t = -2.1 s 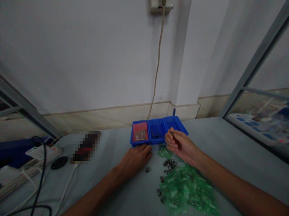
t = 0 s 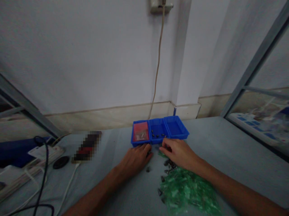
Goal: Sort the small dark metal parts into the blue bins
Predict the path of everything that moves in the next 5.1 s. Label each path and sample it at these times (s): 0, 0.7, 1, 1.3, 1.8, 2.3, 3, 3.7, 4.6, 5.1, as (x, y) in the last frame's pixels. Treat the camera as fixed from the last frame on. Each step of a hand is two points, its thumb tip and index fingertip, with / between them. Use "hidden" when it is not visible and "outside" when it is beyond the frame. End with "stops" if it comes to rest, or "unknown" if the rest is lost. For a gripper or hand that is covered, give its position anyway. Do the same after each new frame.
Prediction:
small dark metal part: hidden hidden hidden hidden (163, 146) (164, 143) (166, 137) (166, 134) (171, 132) (171, 132)
right hand: (161, 148)/(163, 150) (161, 166)/(163, 164) (159, 162)/(162, 161) (157, 156)/(161, 158) (157, 150)/(160, 153) (159, 146)/(160, 146) (165, 136)/(164, 138) (168, 133)/(167, 133) (170, 131)/(168, 130) (171, 131)/(169, 129)

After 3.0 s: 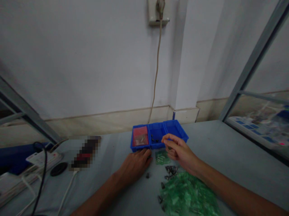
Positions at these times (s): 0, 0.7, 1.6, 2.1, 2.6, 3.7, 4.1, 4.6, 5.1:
small dark metal part: (165, 142) (166, 139) (170, 136) (171, 136) (172, 135) (169, 136) (169, 136) (169, 136) (167, 138)
right hand: (164, 141)/(164, 142) (168, 137)/(166, 137) (169, 136)/(167, 134) (170, 135)/(168, 134) (171, 134)/(170, 134) (168, 136)/(167, 135) (170, 134)/(168, 135) (169, 133)/(167, 136) (168, 136)/(165, 137)

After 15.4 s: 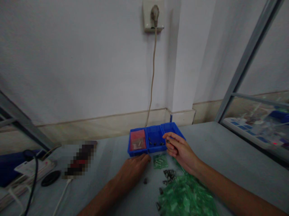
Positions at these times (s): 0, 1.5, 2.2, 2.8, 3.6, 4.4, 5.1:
left hand: (147, 163)/(150, 163) (146, 162)/(144, 157) (144, 161)/(145, 159) (142, 163)/(147, 158) (141, 165)/(148, 161) (144, 162)/(146, 158) (144, 163)/(146, 158)

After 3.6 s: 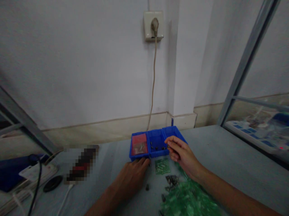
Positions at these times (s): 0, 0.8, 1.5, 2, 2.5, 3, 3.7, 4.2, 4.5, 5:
left hand: (143, 170)/(150, 166) (146, 166)/(148, 163) (146, 167)/(148, 163) (146, 167)/(148, 163) (145, 168)/(149, 162) (145, 167)/(148, 163) (146, 167)/(147, 161) (141, 168)/(146, 162) (144, 167)/(146, 164) (145, 166)/(146, 164)
right hand: (168, 142)/(167, 143) (169, 141)/(167, 142) (168, 141)/(167, 143) (168, 141)/(166, 143) (168, 142)/(167, 143) (168, 142)/(166, 143) (168, 142)/(166, 143) (168, 142)/(166, 143) (168, 142)/(165, 142) (164, 149)/(165, 148)

